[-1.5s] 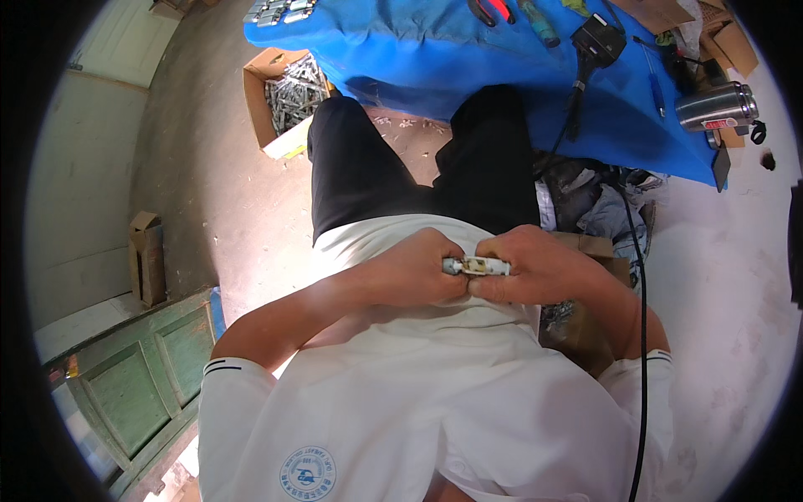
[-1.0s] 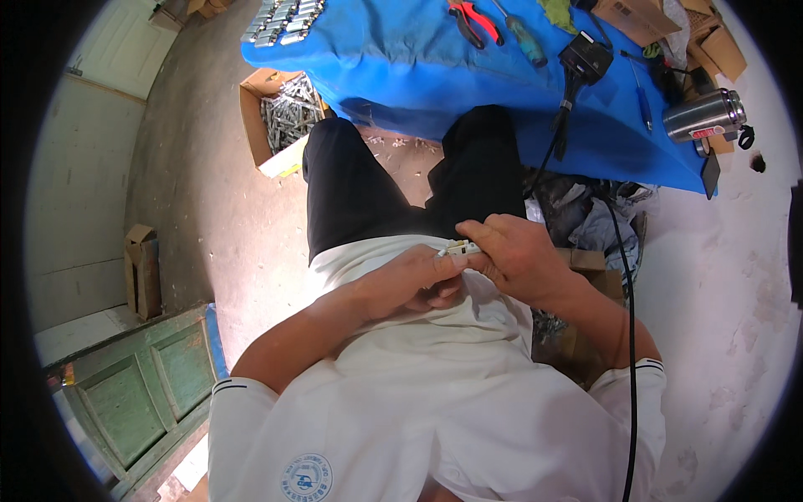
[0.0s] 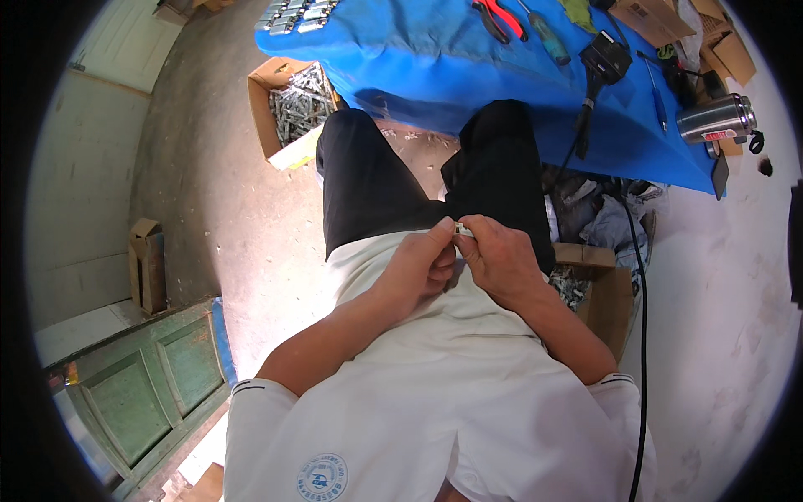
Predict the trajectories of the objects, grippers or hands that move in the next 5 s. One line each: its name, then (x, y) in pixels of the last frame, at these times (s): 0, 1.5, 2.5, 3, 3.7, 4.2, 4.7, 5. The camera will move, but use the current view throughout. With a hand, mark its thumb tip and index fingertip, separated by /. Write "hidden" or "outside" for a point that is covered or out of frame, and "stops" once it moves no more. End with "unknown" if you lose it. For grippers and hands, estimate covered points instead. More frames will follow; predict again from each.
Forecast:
small silver metal fitting with white prongs: (454, 230) (453, 211) (392, 220) (388, 217) (408, 216) (419, 213) (433, 216) (430, 218)
white forked plastic piece: (465, 231) (531, 211) hidden hidden hidden hidden hidden hidden
left hand: (447, 219)/(434, 259) (445, 186)/(444, 231) (387, 197)/(387, 241) (384, 193)/(383, 238) (405, 189)/(410, 231) (419, 189)/(420, 228) (431, 194)/(437, 223) (432, 200)/(441, 216)
right hand: (458, 237)/(469, 232) (538, 214)/(522, 228) (501, 344)/(498, 340) (455, 175)/(454, 173) (430, 198)/(421, 198) (437, 201)/(427, 199) (448, 197)/(443, 200) (449, 199)/(443, 203)

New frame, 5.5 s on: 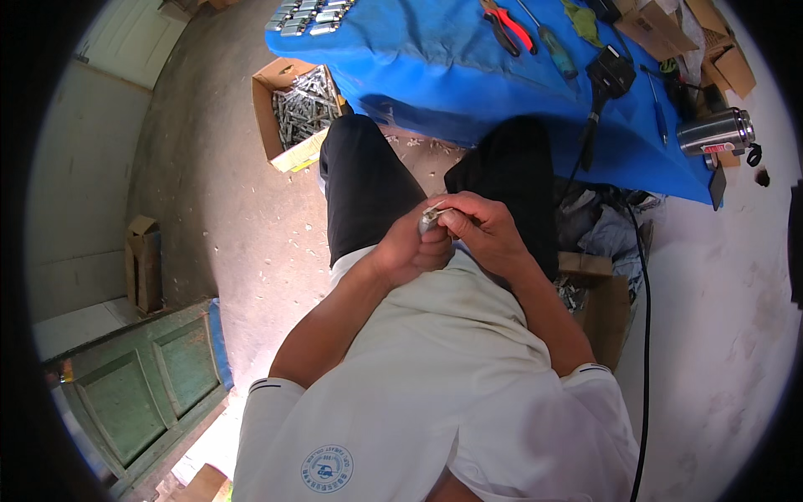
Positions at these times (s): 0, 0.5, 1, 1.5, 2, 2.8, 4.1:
pliers with red and black handles: (496, 15) (496, 15) (496, 15) (496, 15) (496, 15) (496, 15) (563, 243)
left hand: (436, 196)/(425, 234) (428, 187)/(423, 232) (425, 185)/(423, 230) (427, 186)/(432, 229) (426, 185)/(427, 228) (419, 186)/(421, 228) (410, 187)/(411, 230)
right hand: (448, 216)/(434, 209) (447, 206)/(436, 204) (448, 203)/(442, 199) (456, 197)/(452, 194) (455, 205)/(452, 200) (525, 61)/(539, 51) (554, 279)/(508, 234)

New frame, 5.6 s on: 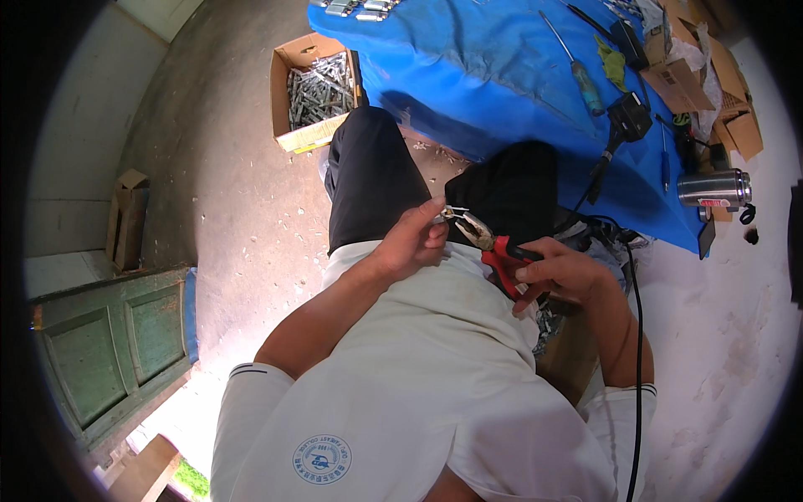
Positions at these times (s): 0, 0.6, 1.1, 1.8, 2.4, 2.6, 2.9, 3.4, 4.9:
pliers with red and black handles: (496, 250) (497, 253) (501, 252) (499, 253) (498, 255) (496, 254) (490, 254) (490, 254) (477, 244)
right hand: (520, 276)/(504, 274) (523, 271)/(505, 271) (526, 267)/(507, 270) (524, 263)/(498, 271) (520, 260)/(492, 272) (514, 263)/(489, 277) (498, 271)/(493, 265) (500, 286)/(493, 269) (488, 272)/(488, 247)

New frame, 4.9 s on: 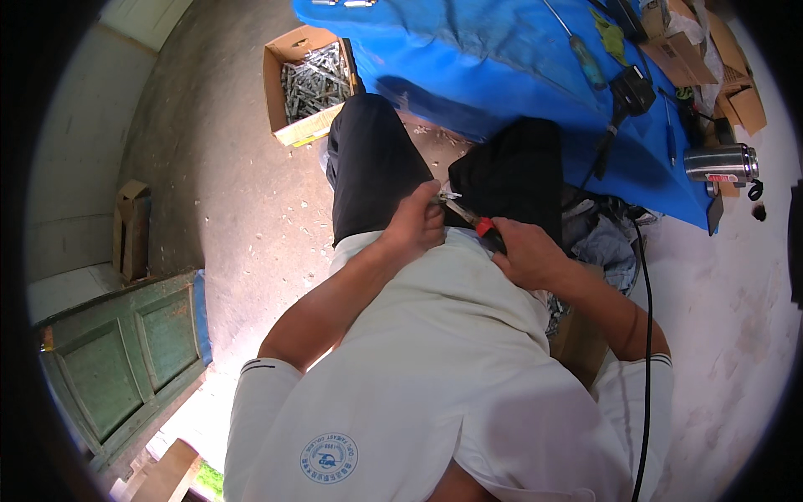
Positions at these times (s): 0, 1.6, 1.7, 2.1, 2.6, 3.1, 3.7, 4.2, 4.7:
small silver metal fitting with white prongs: (439, 198) (445, 199) (443, 200) (447, 201) (445, 203) (453, 215) (453, 208) (444, 207) (435, 204)
pliers with red and black handles: (483, 226) (500, 168) (492, 168) (480, 171) (476, 167) (478, 179) (504, 185) (497, 187) (471, 194)
left hand: (436, 181)/(420, 214) (446, 183)/(431, 217) (445, 183)/(431, 216) (445, 182)/(434, 216) (445, 180)/(437, 214) (451, 191)/(443, 227) (448, 187)/(440, 221) (443, 185)/(431, 217) (438, 187)/(427, 216)
right hand: (497, 254)/(495, 228) (486, 199)/(486, 179) (481, 199)/(481, 179) (469, 196)/(464, 177) (467, 195)/(460, 176) (472, 205)/(464, 197) (485, 209)/(484, 199) (477, 215)/(476, 185) (452, 208)/(458, 181)

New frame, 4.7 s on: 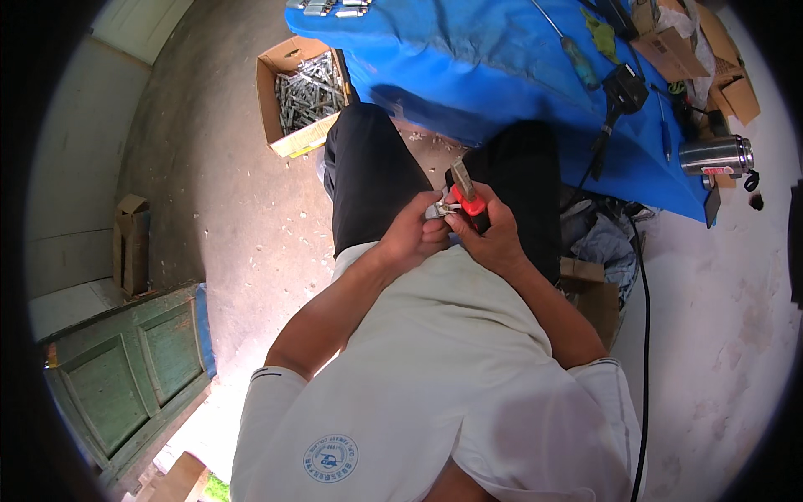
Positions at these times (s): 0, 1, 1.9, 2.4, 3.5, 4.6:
pliers with red and black handles: (470, 200) (464, 190) (510, 221) (508, 227) (503, 230) (494, 246)
right hand: (452, 215)/(457, 187) (449, 208)/(454, 180) (517, 257)/(516, 216) (523, 264)/(525, 209) (524, 263)/(519, 218) (513, 274)/(505, 267)

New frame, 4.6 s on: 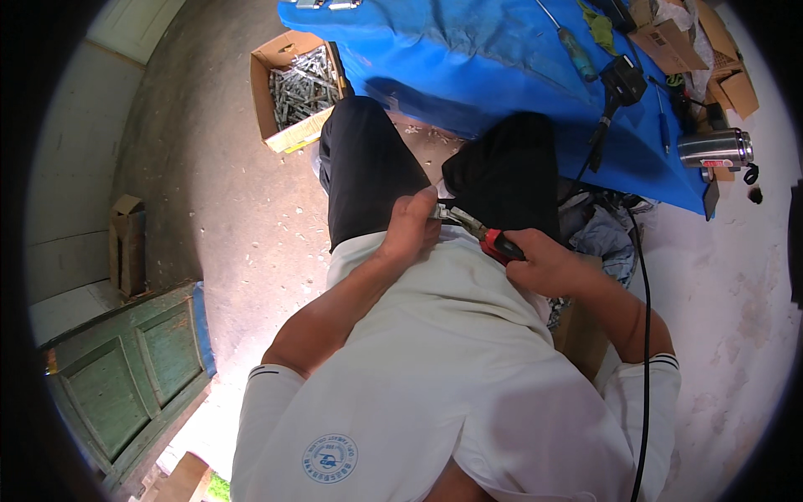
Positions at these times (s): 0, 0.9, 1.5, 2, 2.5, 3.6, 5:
small silver metal fitting with white prongs: (439, 211) (439, 208) (442, 205) (445, 204) (449, 209) (442, 203) (453, 197)
pliers with red and black handles: (492, 238) (515, 228) (501, 220) (498, 222) (495, 232) (491, 225) (506, 213)
left hand: (432, 187)/(419, 227) (434, 187)/(422, 223) (435, 184)/(426, 221) (439, 180)/(432, 216) (443, 183)/(437, 219) (435, 179)/(430, 210) (448, 181)/(438, 219)
right hand: (512, 267)/(503, 260) (536, 261)/(531, 207) (529, 246)/(521, 198) (528, 245)/(521, 207) (524, 250)/(522, 237) (516, 243)/(510, 211) (520, 228)/(519, 199)

